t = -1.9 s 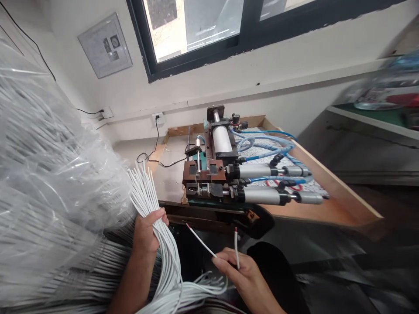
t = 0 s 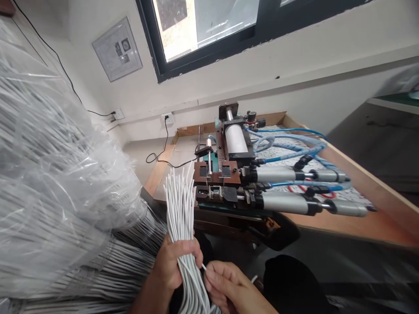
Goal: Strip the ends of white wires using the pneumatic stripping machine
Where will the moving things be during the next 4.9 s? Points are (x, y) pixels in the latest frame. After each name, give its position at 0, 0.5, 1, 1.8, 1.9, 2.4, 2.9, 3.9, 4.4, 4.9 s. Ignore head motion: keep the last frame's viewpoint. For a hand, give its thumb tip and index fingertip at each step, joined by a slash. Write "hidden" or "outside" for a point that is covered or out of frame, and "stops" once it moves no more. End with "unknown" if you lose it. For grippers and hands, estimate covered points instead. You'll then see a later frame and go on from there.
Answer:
large bundle of white wires: (183, 240) (175, 234) (170, 223) (174, 210) (175, 209) (178, 207) (183, 211) (187, 212) (190, 212) (185, 211)
small bunch of stripped white wires: (213, 277) (212, 266) (211, 256) (213, 221) (212, 218) (213, 217) (214, 218) (221, 219) (219, 221) (223, 221)
left hand: (193, 243)/(195, 239) (182, 232)/(181, 229) (183, 222)/(182, 219) (187, 207)/(186, 207) (188, 206)/(186, 206) (191, 206)/(186, 206) (199, 212)/(192, 207) (203, 214)/(199, 209) (205, 214)/(200, 207) (199, 212)/(196, 211)

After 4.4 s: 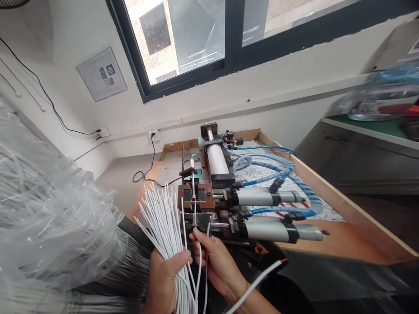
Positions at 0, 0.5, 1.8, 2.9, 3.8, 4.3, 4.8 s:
small bunch of stripped white wires: (204, 260) (209, 260) (211, 266) (206, 257) (206, 260) (216, 263) (215, 261)
left hand: (189, 253)/(185, 243) (184, 250)/(180, 247) (184, 253)/(180, 251) (183, 250)/(179, 246) (185, 257)/(179, 247) (185, 258)/(180, 256) (181, 254)/(176, 253)
right hand: (195, 228)/(191, 240) (197, 241)/(197, 248) (197, 241)/(194, 248) (195, 233)/(190, 236) (198, 232)/(192, 238) (198, 245)/(197, 250) (197, 245)/(200, 260)

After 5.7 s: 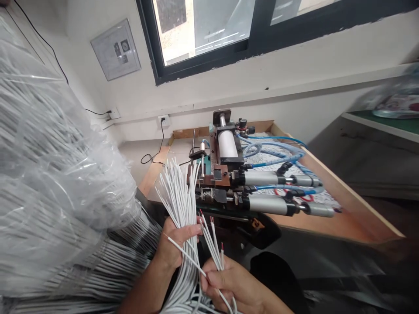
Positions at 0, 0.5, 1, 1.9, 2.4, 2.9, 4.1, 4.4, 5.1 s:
large bundle of white wires: (186, 225) (184, 231) (185, 228) (174, 212) (176, 205) (184, 214) (182, 219) (180, 221) (180, 228)
small bunch of stripped white wires: (216, 260) (223, 273) (251, 289) (251, 289) (251, 289) (213, 219) (217, 226) (219, 228) (216, 232)
left hand: (200, 227)/(199, 220) (199, 232)/(197, 234) (196, 228)/(192, 222) (186, 214)/(183, 211) (189, 205)/(184, 202) (199, 219)/(196, 210) (193, 221)/(189, 215) (191, 221)/(187, 218) (193, 231)/(190, 223)
right hand: (212, 275)/(205, 286) (218, 291)/(211, 305) unknown

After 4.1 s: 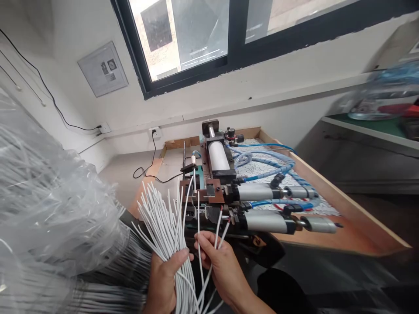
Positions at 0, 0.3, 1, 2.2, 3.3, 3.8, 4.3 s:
large bundle of white wires: (174, 249) (172, 251) (173, 261) (168, 254) (174, 242) (172, 244) (171, 247)
small bunch of stripped white wires: (213, 257) (215, 259) (211, 267) outside (200, 250) (213, 258) (209, 255)
left hand: (187, 250)/(181, 243) (185, 251)/(181, 246) (188, 264)/(184, 253) (183, 251)/(180, 246) (191, 243)/(185, 230) (187, 244)/(182, 239) (187, 248)/(183, 243)
right hand: (197, 233)/(196, 242) (200, 235)/(197, 243) (196, 235)/(193, 241) (204, 266)/(201, 257) (194, 223)/(189, 232) (200, 232)/(198, 243) (194, 238)/(191, 244)

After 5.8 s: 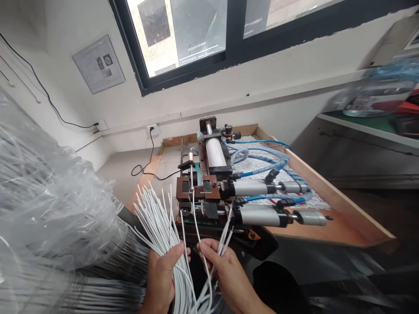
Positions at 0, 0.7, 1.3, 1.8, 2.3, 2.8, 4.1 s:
large bundle of white wires: (168, 244) (166, 242) (163, 230) (164, 229) (159, 222) (174, 238) (168, 251)
small bunch of stripped white wires: (219, 253) (215, 254) (204, 239) (207, 242) (206, 238) (205, 242) (217, 257)
left hand: (183, 244)/(179, 240) (178, 237)/(176, 233) (176, 223)/(169, 214) (179, 224)/(173, 217) (173, 213)/(167, 208) (190, 235)/(186, 226) (182, 247)/(179, 245)
right hand: (200, 243)/(200, 255) (196, 240)/(193, 243) (194, 218)/(191, 222) (191, 232)/(189, 238) (194, 218)/(196, 226) (192, 224)/(189, 228) (196, 246)/(198, 259)

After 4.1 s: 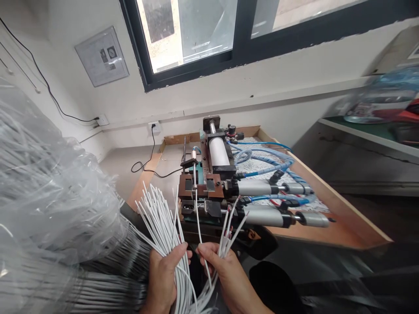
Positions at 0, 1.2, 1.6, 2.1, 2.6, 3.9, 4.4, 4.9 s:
large bundle of white wires: (170, 248) (173, 246) (171, 242) (175, 243) (170, 238) hidden hidden hidden
small bunch of stripped white wires: (220, 255) (206, 242) (214, 246) (207, 243) (219, 250) hidden hidden (225, 301)
left hand: (184, 244)/(182, 242) (189, 244)/(185, 242) (185, 238)/(182, 237) (191, 243)/(189, 235) (182, 232)/(180, 232) unknown
right hand: (200, 243)/(200, 256) (191, 228)/(191, 234) (201, 229)/(199, 234) (192, 233)/(192, 235) (200, 240)/(203, 252) unknown

